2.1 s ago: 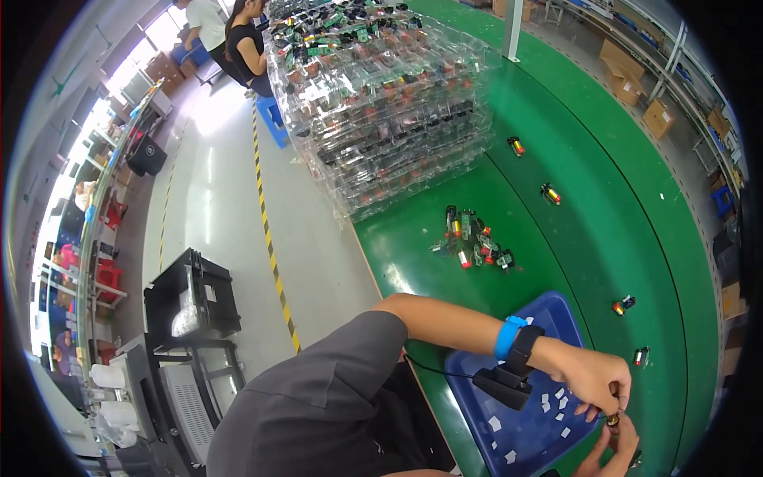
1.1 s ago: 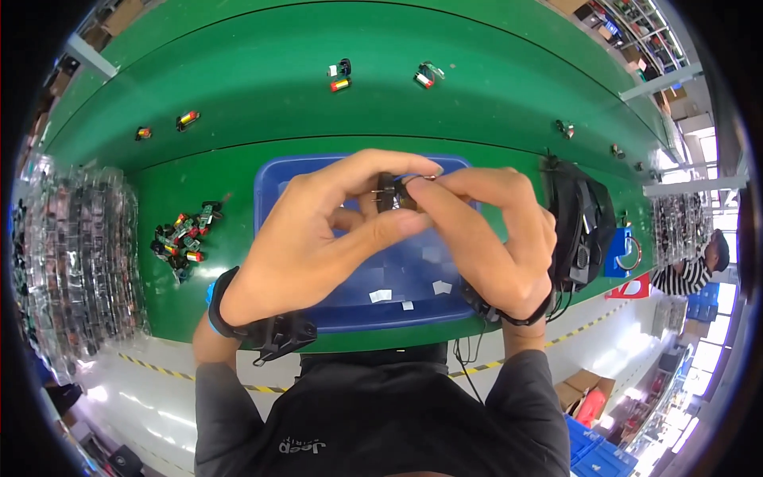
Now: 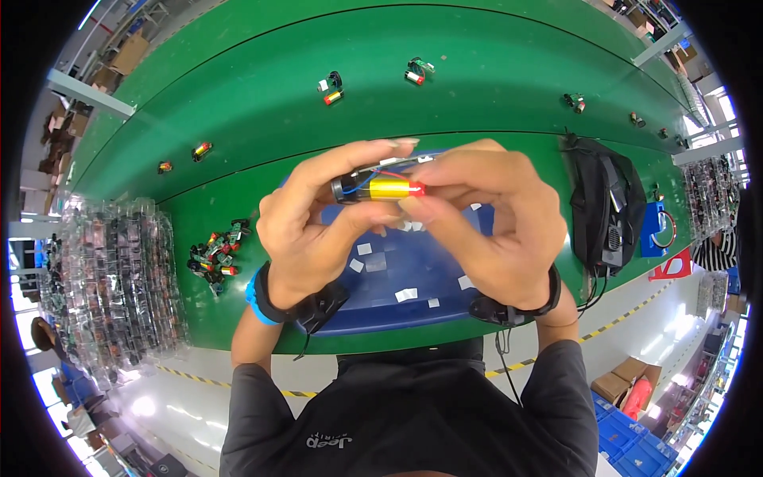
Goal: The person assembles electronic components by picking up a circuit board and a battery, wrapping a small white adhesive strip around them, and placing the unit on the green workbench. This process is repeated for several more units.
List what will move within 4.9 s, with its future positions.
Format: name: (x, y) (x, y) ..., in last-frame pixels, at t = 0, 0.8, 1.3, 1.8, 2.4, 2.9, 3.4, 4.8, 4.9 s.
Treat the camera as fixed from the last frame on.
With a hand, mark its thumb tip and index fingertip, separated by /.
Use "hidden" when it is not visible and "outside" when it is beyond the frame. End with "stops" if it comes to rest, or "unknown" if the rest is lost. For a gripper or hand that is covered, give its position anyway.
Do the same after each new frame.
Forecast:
battery and circuit board unit: (379, 186) (342, 181) (358, 191) (267, 212) (255, 229) (256, 132) hidden (216, 150) (216, 150)
battery and circuit board unit: (331, 88) (331, 88) (331, 88) (331, 88) (331, 88) (331, 88) (282, 82) (407, 172) (404, 169)
left hand: (398, 206)/(378, 140) (387, 181)/(397, 163) (397, 193)/(407, 185) (399, 134)/(412, 139) (413, 152)/(406, 156) (270, 115)/(260, 119) (320, 79)/(311, 73) (417, 187)/(418, 182) (414, 183)/(416, 179)
right hand: (413, 213)/(428, 160) (408, 204)/(399, 155) (422, 212)/(409, 177) (454, 149)/(452, 135) (460, 159)/(450, 149) (454, 184)/(497, 205) (412, 218)/(438, 219) (453, 173)/(456, 183) (454, 171)/(454, 172)

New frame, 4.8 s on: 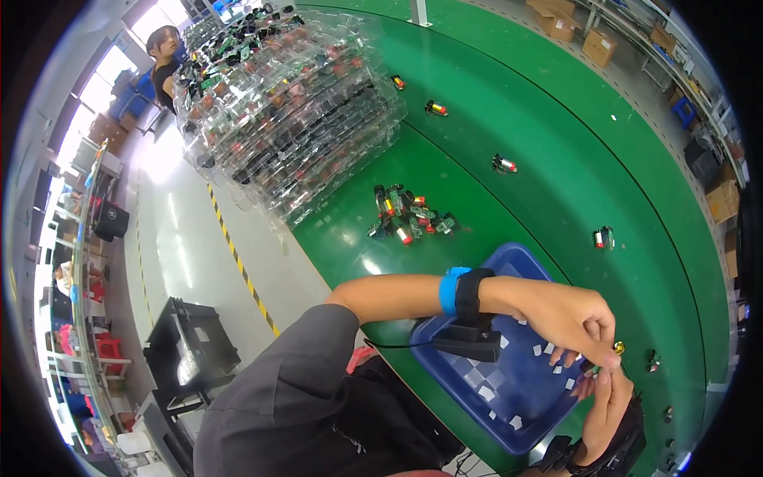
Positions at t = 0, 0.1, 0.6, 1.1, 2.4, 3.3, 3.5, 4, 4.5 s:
battery and circuit board unit: (610, 355) (612, 353) (606, 345) (608, 339) (607, 357) (597, 376) (589, 384) (600, 364) (602, 365)
left hand: (606, 367)/(595, 357) (607, 364)/(596, 354) (617, 340)/(597, 341) (610, 346)/(594, 340) (600, 336)/(588, 343) (570, 347)/(568, 338) (555, 351)/(558, 339) (584, 350)/(581, 349) (598, 359)/(588, 362)
right hand: (606, 368)/(595, 371) (607, 368)/(602, 366) (605, 365)/(615, 356) (600, 361)/(609, 353) (592, 357)/(614, 322) (577, 376)/(594, 365) (571, 384)/(586, 375) (586, 386)/(602, 374) (607, 372)/(620, 360)

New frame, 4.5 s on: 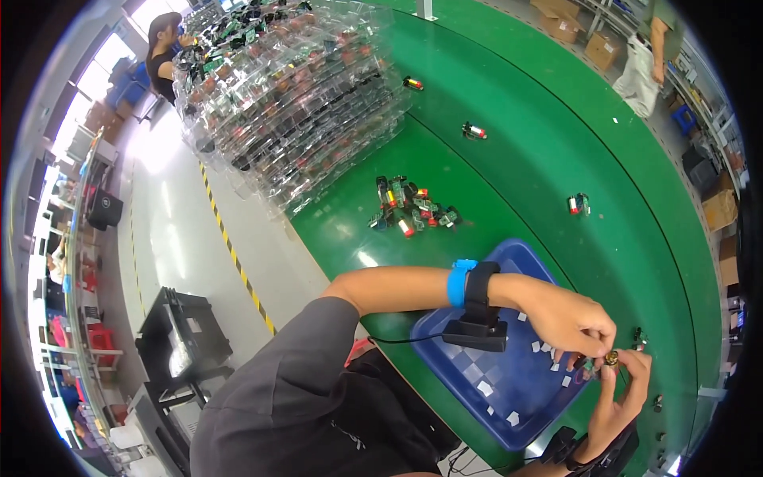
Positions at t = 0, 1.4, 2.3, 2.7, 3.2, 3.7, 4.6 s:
battery and circuit board unit: (606, 360) (585, 360) (597, 359) (597, 370) (614, 365) (611, 359) (613, 354)
left hand: (601, 355)/(590, 357) (603, 347)/(597, 336) (593, 365)/(601, 364) (586, 377)/(597, 372) (586, 384)/(610, 351) (592, 371)/(610, 345) (601, 359)/(623, 333)
right hand: (607, 368)/(620, 356) (587, 374)/(597, 363) (598, 383)/(608, 372) (598, 387)/(608, 378) (603, 380)/(621, 375) (599, 375)/(618, 371) (596, 368)/(623, 360)

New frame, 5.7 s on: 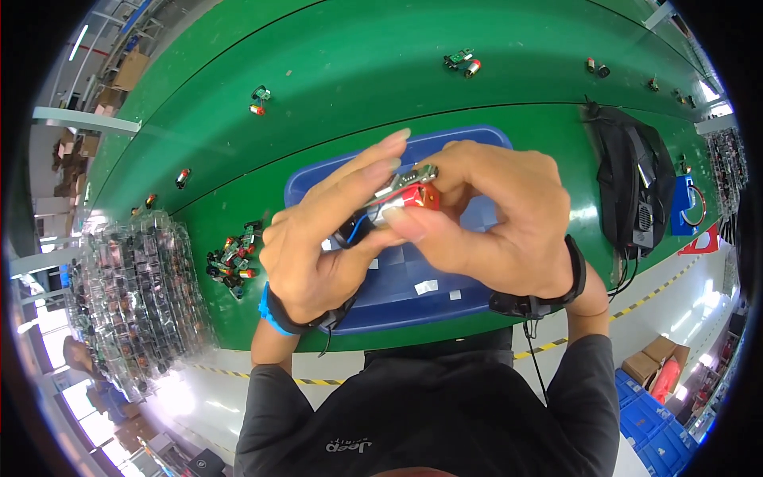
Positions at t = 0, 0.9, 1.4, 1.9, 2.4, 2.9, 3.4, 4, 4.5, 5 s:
battery and circuit board unit: (391, 203) (354, 120) (275, 121) stops
battery and circuit board unit: (260, 100) (260, 100) (272, 111) (280, 118) (262, 128) (372, 182) (354, 178) (359, 168) (354, 161) (364, 149)
small white adhesive strip: hidden hidden hidden hidden hidden (374, 217) (394, 194) (400, 186) (395, 173) (407, 147)
left hand: (419, 229)/(383, 157) (351, 109)/(370, 125) (283, 90)/(268, 103) (279, 108)/(270, 97) (264, 137)/(262, 111) (358, 197)/(368, 142) (344, 194)/(340, 193) (347, 159)/(382, 179) (356, 165)/(369, 164) (371, 184)/(367, 159)
right hand: (400, 218)/(421, 196) (421, 143)/(440, 127) (450, 145)/(467, 120) (422, 159)/(432, 144) (420, 175)/(425, 154) (407, 217)/(390, 194) (415, 201)/(405, 192) (427, 183)/(414, 180) (421, 180)/(416, 166) (419, 151)/(422, 129)

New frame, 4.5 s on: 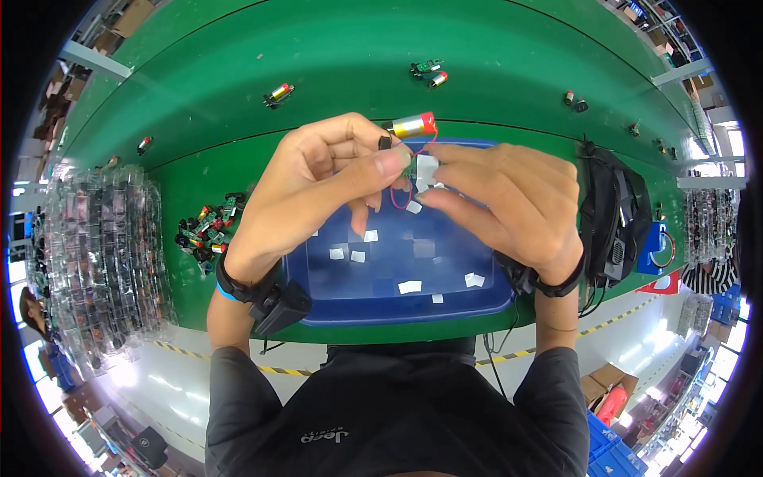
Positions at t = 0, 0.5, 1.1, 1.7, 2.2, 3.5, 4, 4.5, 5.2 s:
battery and circuit board unit: (409, 149) (413, 140) (411, 170) (401, 201) (416, 152) (402, 182) (414, 176) (423, 177) (381, 158)
small white adhesive strip: (427, 171) (440, 148) hidden hidden hidden hidden hidden hidden hidden
left hand: (397, 154)/(401, 156) (400, 176)/(397, 150) (392, 168)/(395, 160) (383, 156)/(399, 177) (400, 141)/(425, 139) (403, 210)/(400, 141) (425, 208)/(413, 147) (397, 174)/(414, 144) (396, 169)/(401, 154)
right hand: (447, 183)/(455, 168) (449, 154)/(461, 135) (434, 169)/(428, 126) (431, 218)/(431, 194) (445, 175)/(446, 148) (428, 229)/(467, 167) (439, 203)/(471, 137) (436, 188)/(446, 114) (410, 178)/(403, 146)

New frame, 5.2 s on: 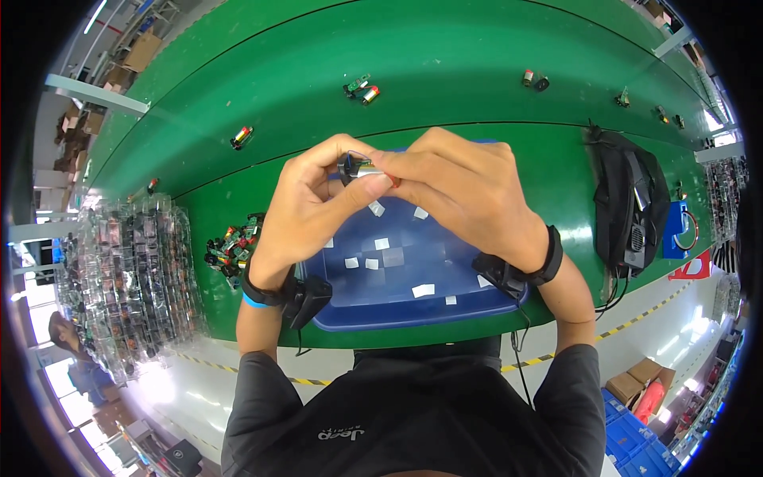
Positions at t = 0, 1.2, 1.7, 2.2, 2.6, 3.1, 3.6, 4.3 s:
battery and circuit board unit: (367, 171) (260, 138) stops
battery and circuit board unit: (361, 91) (354, 99) (380, 147) (397, 137) (391, 146) (400, 153) (398, 149) (406, 178)
small white adhesive strip: hidden hidden (386, 161) (415, 143) (411, 150) (418, 164) hidden hidden
left hand: (380, 179)/(387, 164) (359, 106)/(349, 88) (361, 162)/(365, 158) (353, 151)/(334, 127) (401, 176)/(401, 159) (386, 159)/(396, 152) (378, 150)/(392, 140) (376, 172)/(378, 179)
right hand: (399, 186)/(384, 157) (439, 141)/(444, 126) (408, 172)/(410, 147) (423, 140)/(421, 128) (418, 144)/(418, 134) (430, 156)/(433, 146) (460, 148)/(452, 133) (414, 189)/(408, 166)

